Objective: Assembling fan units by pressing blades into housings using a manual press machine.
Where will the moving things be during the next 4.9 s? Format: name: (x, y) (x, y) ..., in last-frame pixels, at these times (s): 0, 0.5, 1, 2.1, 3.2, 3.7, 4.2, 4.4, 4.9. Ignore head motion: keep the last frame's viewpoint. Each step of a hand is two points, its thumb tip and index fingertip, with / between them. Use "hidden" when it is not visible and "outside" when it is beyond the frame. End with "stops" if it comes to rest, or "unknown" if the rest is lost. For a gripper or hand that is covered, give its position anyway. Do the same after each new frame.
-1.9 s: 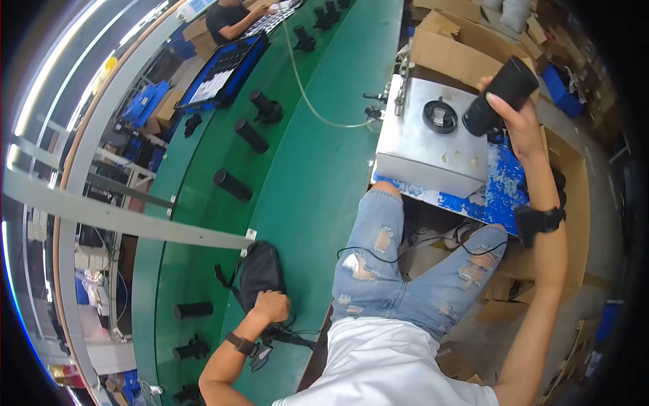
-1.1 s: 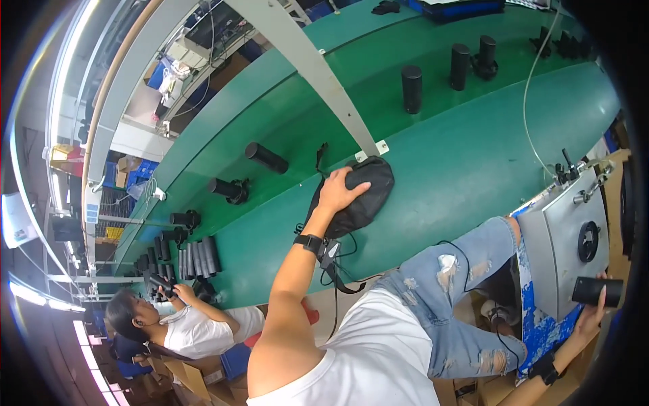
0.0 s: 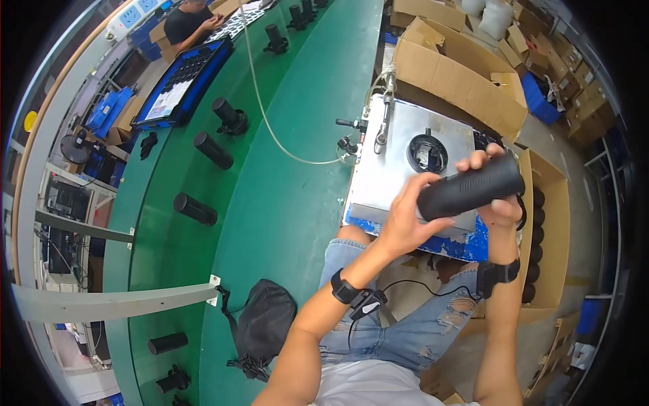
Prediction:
black cylindrical housing: (471, 189) (470, 195) (446, 133) (441, 140) (464, 127) (393, 185) (189, 214) (178, 217) (189, 193)
black plastic ring with spokes: (427, 154) (427, 154) (427, 154) (427, 154) (445, 138) (386, 212) (203, 216) (196, 221) (201, 201)
black cylindrical housing: (195, 209) (195, 209) (195, 209) (195, 209) (195, 209) (195, 209) (195, 209) (195, 209) (221, 170)
left hand: (448, 218)/(438, 178) (442, 218)/(434, 178) (387, 223)/(390, 218) (383, 221)/(387, 218) (358, 115)/(354, 113) (394, 225)/(374, 161) (192, 206)/(173, 210) (180, 209)/(161, 215) (230, 146)/(209, 132)
right hand: (496, 213)/(485, 155) (509, 212)/(510, 165) (447, 120)/(455, 102) (434, 134)/(438, 122) (473, 117)/(480, 108) (386, 186)/(384, 146) (501, 216)/(501, 209) (495, 216)/(497, 212) (489, 222)/(490, 219)

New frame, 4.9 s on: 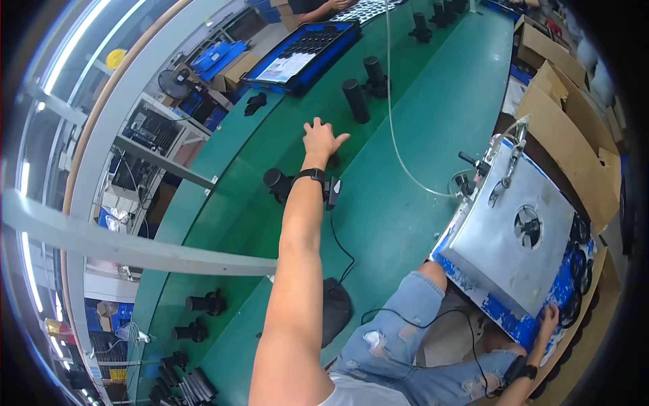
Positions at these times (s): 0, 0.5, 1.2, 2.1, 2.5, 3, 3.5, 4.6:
black cylindrical housing: (329, 154) (359, 118) (362, 238) stops
black cylindrical housing: (356, 101) (364, 96) (379, 217) (375, 225) stops
black plastic ring with spokes: (570, 310) (570, 310) (570, 310) (566, 319) (507, 347) (489, 364) (511, 327) (530, 220)
left hand: (346, 137)/(328, 116) (369, 104)/(362, 78) (358, 204)/(353, 195) (443, 322)/(453, 307) (505, 332)/(510, 323) (493, 337)/(502, 318) (503, 298)/(499, 305) (529, 210)/(531, 195)
right hand: (548, 307)/(550, 304) (545, 348)/(546, 345) (549, 342)/(550, 339) (545, 335)/(548, 333) (514, 369)/(527, 363) (500, 357)/(514, 330) (507, 326)/(518, 318) (538, 228)/(546, 212)

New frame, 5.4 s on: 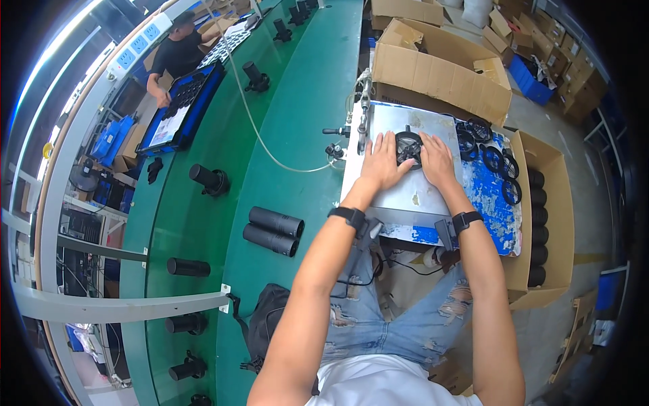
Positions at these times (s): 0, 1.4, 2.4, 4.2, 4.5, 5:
left hand: (410, 160)/(388, 131) (410, 167)/(405, 148) (397, 151)/(394, 133) (408, 174)/(403, 162) (414, 174)/(405, 167) (392, 183)/(393, 163)
right hand: (423, 151)/(421, 133) (423, 153)/(421, 153) (416, 162)/(415, 152) (419, 147)/(422, 138) (423, 149)/(423, 144) (429, 145)/(436, 147)

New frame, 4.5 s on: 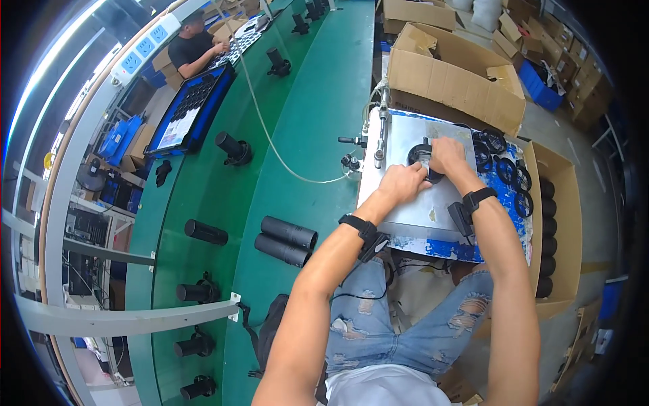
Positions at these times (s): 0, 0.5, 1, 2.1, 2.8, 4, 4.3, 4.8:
black cylindrical housing: (206, 232) (206, 232) (203, 226) (449, 251) (464, 177) (435, 149) stops
left hand: (429, 187)/(419, 179) (407, 196)/(409, 176) (219, 216)/(201, 204) (415, 268)/(425, 254) (423, 246)/(431, 245) (349, 189)/(356, 187) (336, 132)/(332, 129) (346, 138)/(341, 145)
right hand: (438, 160)/(437, 154) (444, 156)/(450, 158) (462, 154)/(460, 156) (472, 257)/(460, 217) (486, 181)/(484, 147) (429, 153)/(432, 141) stops

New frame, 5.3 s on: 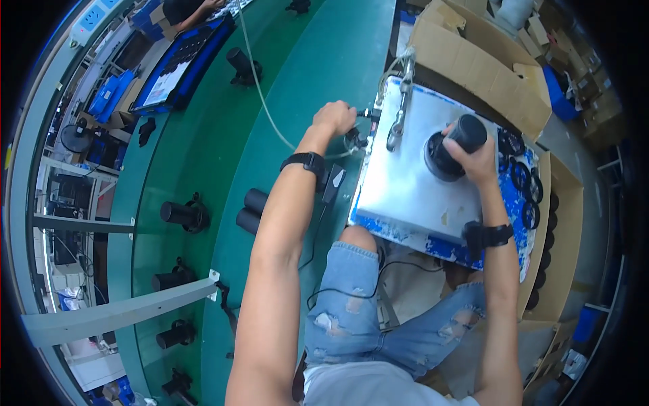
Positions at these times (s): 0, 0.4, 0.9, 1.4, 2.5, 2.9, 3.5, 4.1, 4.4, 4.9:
black cylindrical housing: (460, 141) (460, 144) (589, 82) (416, 246) (228, 134) (221, 117) stops
black plastic ring with spokes: (442, 158) (442, 158) (554, 84) (399, 267) (239, 145) (232, 127) stops
black plastic ring with spokes: (530, 216) (530, 216) (530, 216) (530, 216) (530, 216) (516, 221) (472, 293) (446, 290) (458, 216) (444, 152)
left hand: (351, 113)/(348, 115) (353, 107)/(352, 107) (352, 117)/(354, 112) (388, 264)/(383, 218) (243, 155)/(225, 137) (317, 269)/(321, 255) (448, 275)/(450, 269) (444, 278)/(438, 268) (451, 213)/(456, 186) (436, 146)/(438, 126)

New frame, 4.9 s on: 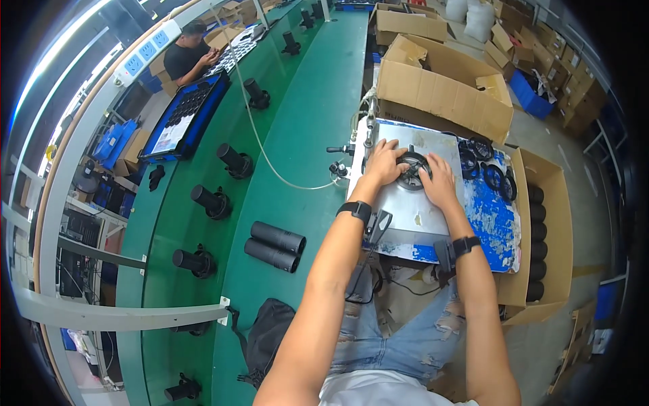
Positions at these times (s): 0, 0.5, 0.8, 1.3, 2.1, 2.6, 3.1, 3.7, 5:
black cylindrical housing: hidden hidden hidden outside outside outside outside (228, 398) (420, 149)
left hand: (404, 166)/(404, 150) (395, 182)/(391, 165) (338, 139)/(333, 142) (356, 144)/(353, 139) (419, 185)/(411, 177) (263, 255)/(257, 253) (167, 388)/(155, 394) (205, 382)/(204, 377) (386, 269)/(396, 266)
right hand: (414, 175)/(424, 158) (402, 189)/(428, 156) (404, 189)/(432, 158) (413, 178)/(432, 158) (422, 155)/(427, 145) (451, 164)/(447, 162) (454, 161)/(453, 157) (465, 182)/(458, 174) (430, 150)/(424, 126)

